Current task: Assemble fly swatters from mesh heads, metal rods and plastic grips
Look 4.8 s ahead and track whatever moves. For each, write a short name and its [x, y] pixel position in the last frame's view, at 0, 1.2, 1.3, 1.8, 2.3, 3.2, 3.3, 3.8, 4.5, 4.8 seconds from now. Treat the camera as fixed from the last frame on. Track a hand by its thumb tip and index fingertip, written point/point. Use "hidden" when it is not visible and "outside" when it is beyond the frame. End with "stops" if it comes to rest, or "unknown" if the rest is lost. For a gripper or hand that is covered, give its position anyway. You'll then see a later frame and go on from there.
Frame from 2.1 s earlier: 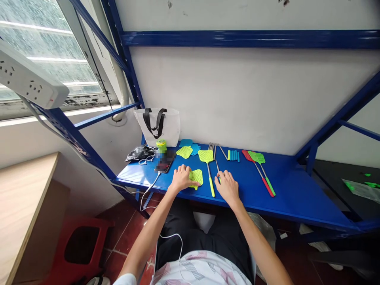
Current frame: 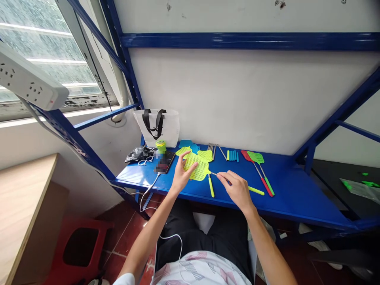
yellow-green mesh swatter head: [197, 167] [199, 169] [197, 167] [193, 151] [217, 156] stops
metal rod with yellow-green grip: [236, 183] [235, 184] [230, 184] [221, 174] [221, 179] [215, 180] stops
left hand: [197, 162]/[192, 153] [200, 165]/[194, 156] [197, 162]/[192, 154] [181, 153]/[180, 147] [210, 180]/[211, 173] [199, 173]/[200, 169] [197, 173]/[197, 168] [200, 173]/[199, 169] [200, 175]/[203, 170] [200, 175]/[200, 168]
right hand: [220, 175]/[216, 176] [215, 176]/[213, 178] [214, 178]/[212, 175] [221, 177]/[225, 185] [221, 178]/[222, 186] [226, 174]/[226, 178] [226, 174]/[226, 175] [226, 174]/[224, 175] [223, 175]/[221, 172] [223, 175]/[220, 171]

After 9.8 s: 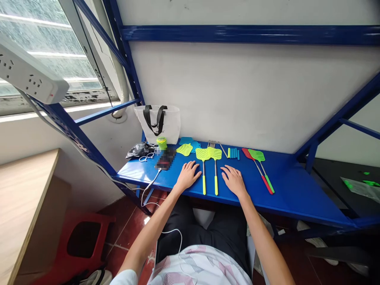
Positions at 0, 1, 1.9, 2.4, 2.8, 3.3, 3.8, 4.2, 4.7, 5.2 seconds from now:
yellow-green telescopic fly swatter: [204, 172] [202, 173] [197, 163] [214, 173] [218, 175] [206, 169] [198, 171] [192, 170] [203, 163] [208, 168]
left hand: [200, 171]/[200, 165] [201, 173]/[205, 171] [198, 165]/[202, 162] [211, 178]/[221, 168] [218, 178]/[215, 163] [207, 163]/[211, 169] [187, 153]/[191, 157] [172, 149]/[176, 153] [177, 149]/[181, 152] [206, 162]/[212, 167]
right hand: [223, 172]/[220, 168] [223, 172]/[220, 168] [223, 169]/[219, 165] [218, 170]/[212, 173] [217, 170]/[214, 175] [209, 174]/[205, 179] [204, 181]/[209, 192] [215, 191]/[222, 201] [230, 175]/[232, 182] [217, 174]/[217, 180]

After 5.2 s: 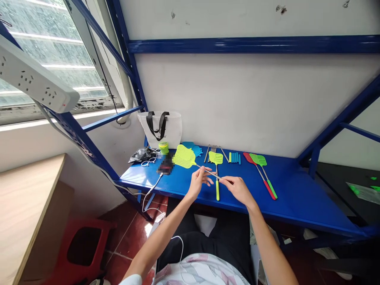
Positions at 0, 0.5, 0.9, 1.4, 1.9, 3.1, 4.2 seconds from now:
yellow-green telescopic fly swatter: [209, 173] [210, 176] [194, 165] [192, 165] [192, 165] [208, 179] [202, 168]
left hand: [207, 166]/[214, 172] [209, 169]/[214, 175] [167, 150]/[170, 157] [151, 147]/[159, 154] [145, 146]/[150, 151] [207, 175]/[214, 177] [180, 153]/[184, 159]
right hand: [219, 178]/[218, 185] [212, 178]/[211, 185] [229, 177]/[231, 184] [237, 179]/[237, 183] [245, 182]/[242, 183] [214, 180]/[212, 182] [232, 176]/[229, 181]

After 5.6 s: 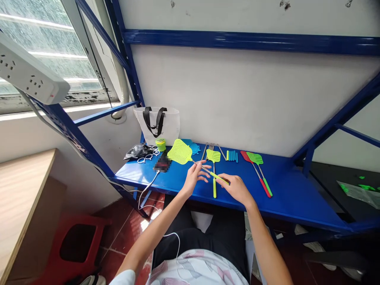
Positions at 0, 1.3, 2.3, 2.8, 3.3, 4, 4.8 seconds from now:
yellow-green mesh swatter head: [213, 156] [215, 157] [189, 153] [157, 144] [150, 150] [182, 160] [176, 152]
metal rod with yellow-green grip: [214, 180] [216, 179] [212, 182] [210, 179] [210, 173] [216, 181] [215, 176]
left hand: [202, 162]/[208, 163] [199, 173]/[195, 180] [201, 163]/[204, 168] [170, 148]/[173, 153] [168, 150]/[175, 158] [208, 169]/[216, 173] [192, 158]/[199, 165]
right hand: [217, 178]/[214, 180] [216, 178]/[216, 183] [208, 177]/[210, 184] [221, 184]/[228, 195] [228, 179]/[231, 187] [210, 176]/[206, 180] [214, 174]/[213, 180]

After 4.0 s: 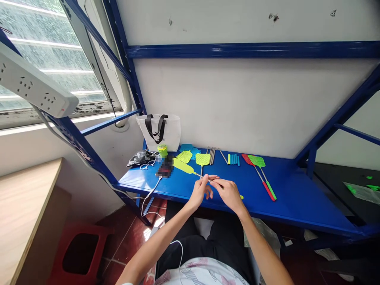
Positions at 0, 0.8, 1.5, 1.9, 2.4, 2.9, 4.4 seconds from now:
yellow-green mesh swatter head: [183, 165] [177, 158] [156, 153] [168, 156] [191, 170] [192, 157] [208, 160]
metal rod with yellow-green grip: [218, 185] [217, 181] [219, 172] [218, 172] [227, 187] [216, 183] [210, 184]
left hand: [209, 174]/[218, 177] [193, 163]/[200, 170] [174, 155]/[180, 159] [185, 157]/[194, 159] [212, 176]/[221, 180] [209, 172]/[214, 174] [195, 175]/[198, 171]
right hand: [212, 180]/[208, 185] [215, 178]/[215, 184] [245, 180]/[246, 183] [235, 178]/[233, 178] [215, 181]/[214, 185] [211, 180]/[208, 181] [224, 178]/[222, 177]

